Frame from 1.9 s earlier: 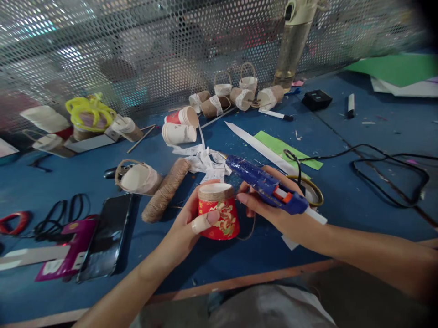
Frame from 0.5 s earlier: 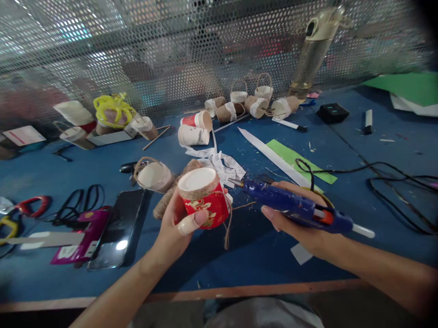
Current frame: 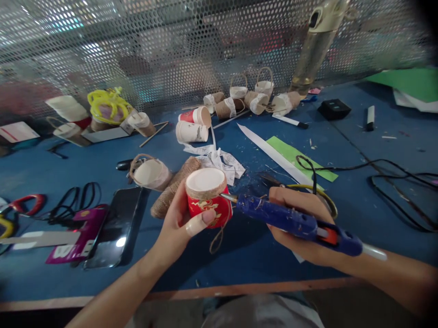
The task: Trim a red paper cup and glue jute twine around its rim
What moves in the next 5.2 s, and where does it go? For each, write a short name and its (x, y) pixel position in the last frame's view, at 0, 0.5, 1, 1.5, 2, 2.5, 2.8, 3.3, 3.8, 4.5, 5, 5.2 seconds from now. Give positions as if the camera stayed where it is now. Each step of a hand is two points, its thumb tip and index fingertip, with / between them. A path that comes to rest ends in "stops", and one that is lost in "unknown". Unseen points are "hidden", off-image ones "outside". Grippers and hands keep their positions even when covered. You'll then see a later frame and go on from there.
red paper cup: (209, 199) (208, 199) (207, 200) (210, 201) (211, 201) (210, 202) (206, 203) (206, 205) (211, 205) (218, 200) (219, 204) (220, 206)
blue hot glue gun: (294, 223) (293, 222) (292, 210) (293, 217) (294, 217) (292, 213) (291, 211) (291, 211) (296, 202) (288, 201) (288, 189) (288, 186)
left hand: (210, 209)/(205, 176) (208, 206)/(205, 176) (206, 207)/(211, 177) (206, 203)/(208, 174) (202, 199)/(208, 175) (203, 199)/(208, 174) (197, 199)/(204, 173) (198, 201)/(210, 181) (204, 204)/(212, 179) (233, 214)/(212, 178) (229, 214)/(215, 180) (225, 212)/(217, 182)
right hand: (268, 225)/(290, 226) (267, 224)/(291, 226) (270, 214)/(283, 218) (270, 221)/(286, 225) (269, 220)/(283, 224) unknown

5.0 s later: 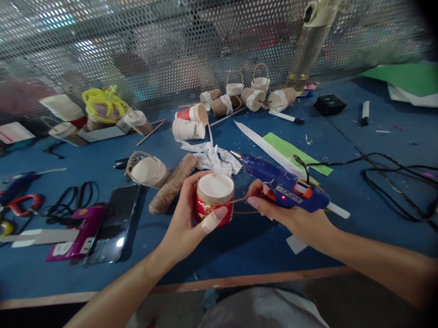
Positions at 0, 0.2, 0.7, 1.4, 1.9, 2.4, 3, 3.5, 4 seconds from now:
red paper cup: (215, 200) (216, 201) (215, 201) (220, 206) (223, 210) (224, 212) (225, 208) stops
left hand: (225, 209)/(211, 176) (221, 207)/(213, 178) (219, 203)/(212, 178) (222, 207)/(220, 183) (225, 212)/(224, 186) (222, 216)/(226, 187) (225, 209)/(228, 181) (225, 209)/(222, 181) (228, 208)/(226, 182)
right hand: (248, 199)/(253, 200) (246, 198)/(260, 204) (250, 197)/(261, 202) (249, 196)/(258, 199) (245, 198)/(257, 198) (245, 199)/(260, 199) (244, 193)/(258, 192) (246, 194)/(254, 191) (245, 189)/(257, 190)

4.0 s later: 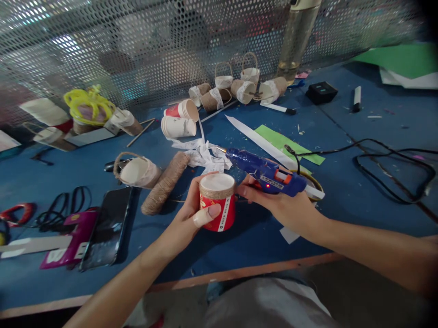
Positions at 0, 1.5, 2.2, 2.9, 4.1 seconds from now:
red paper cup: (217, 202) (198, 198) (196, 193) stops
blue hot glue gun: (265, 171) (287, 181) (285, 207) stops
left hand: (219, 204)/(218, 178) (189, 207)/(199, 173) (192, 202)/(190, 166) (191, 202)/(186, 168) (186, 201)/(189, 169)
right hand: (235, 184)/(248, 184) (249, 193)/(262, 192) (260, 211)/(273, 210) (258, 213)/(278, 212) (259, 210)/(279, 210)

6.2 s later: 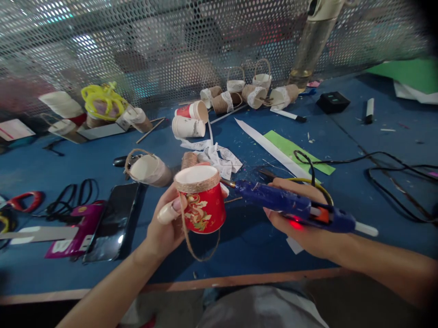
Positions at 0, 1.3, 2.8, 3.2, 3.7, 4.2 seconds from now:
red paper cup: (201, 200) (218, 201) (226, 211) stops
blue hot glue gun: (292, 204) (284, 184) (281, 182) (278, 183) stops
left hand: (187, 196)/(206, 171) (229, 208)/(216, 179) (226, 213)/(221, 184) (229, 216)/(225, 187) (229, 214)/(225, 179) (223, 215)/(224, 184)
right hand: (268, 211)/(284, 217) (247, 204)/(262, 207) (240, 206)/(264, 200) (246, 200)/(258, 199) (246, 195)/(252, 198) (246, 200)/(258, 193)

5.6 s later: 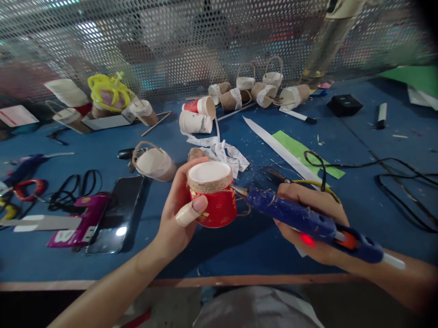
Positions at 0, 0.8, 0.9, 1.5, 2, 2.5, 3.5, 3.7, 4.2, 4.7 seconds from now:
red paper cup: (213, 193) (213, 189) (211, 190) (210, 193) (212, 193) (213, 194) (225, 193) (227, 193) (231, 200) (231, 204)
blue hot glue gun: (308, 221) (303, 226) (303, 222) (302, 220) (302, 220) (303, 223) (303, 202) (299, 197) (301, 192) (300, 192)
left hand: (210, 194)/(207, 162) (209, 193)/(205, 161) (209, 192)/(206, 160) (196, 186)/(212, 159) (200, 184)/(214, 160) (199, 180)/(211, 169) (224, 197)/(217, 165) (235, 202)/(221, 169) (234, 205)/(226, 174) (232, 207)/(225, 177)
right hand: (274, 221)/(295, 224) (278, 222)/(294, 222) (276, 218)/(296, 220) (271, 219)/(300, 221) (271, 220)/(298, 222) (271, 221)/(297, 223) (255, 236)/(263, 198) (250, 226)/(258, 198) (255, 203)/(270, 201) (255, 205)/(269, 203)

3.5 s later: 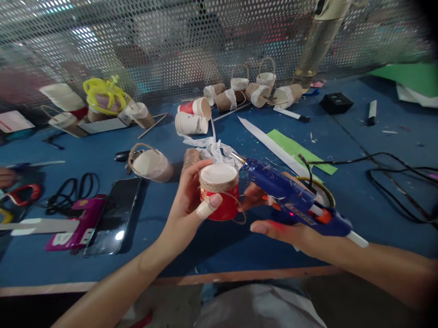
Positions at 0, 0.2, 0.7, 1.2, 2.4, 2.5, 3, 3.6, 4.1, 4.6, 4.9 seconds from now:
red paper cup: (220, 191) (222, 192) (226, 198) (226, 202) (233, 209) (232, 209) (231, 208) (227, 206) (228, 210) (222, 206) (233, 224)
blue hot glue gun: (294, 197) (291, 193) (293, 188) (292, 188) (290, 187) (292, 187) (292, 186) (291, 187) (288, 187) (285, 187) (269, 185)
left hand: (219, 195)/(212, 164) (230, 200)/(216, 168) (230, 203)/(221, 173) (227, 205)/(220, 176) (231, 210)/(231, 181) (230, 208)/(230, 179) (229, 207)/(230, 177) (227, 208)/(230, 176) (227, 211)/(233, 179) (219, 200)/(229, 170) (227, 231)/(242, 187)
right hand: (248, 232)/(257, 195) (244, 222)/(253, 196) (250, 200)/(264, 198) (249, 202)/(263, 200) (250, 208)/(265, 196) (250, 209)/(266, 196) (250, 205)/(266, 194) (250, 203)/(264, 196) (250, 204)/(265, 198) (258, 198)/(258, 185) (255, 206)/(252, 188)

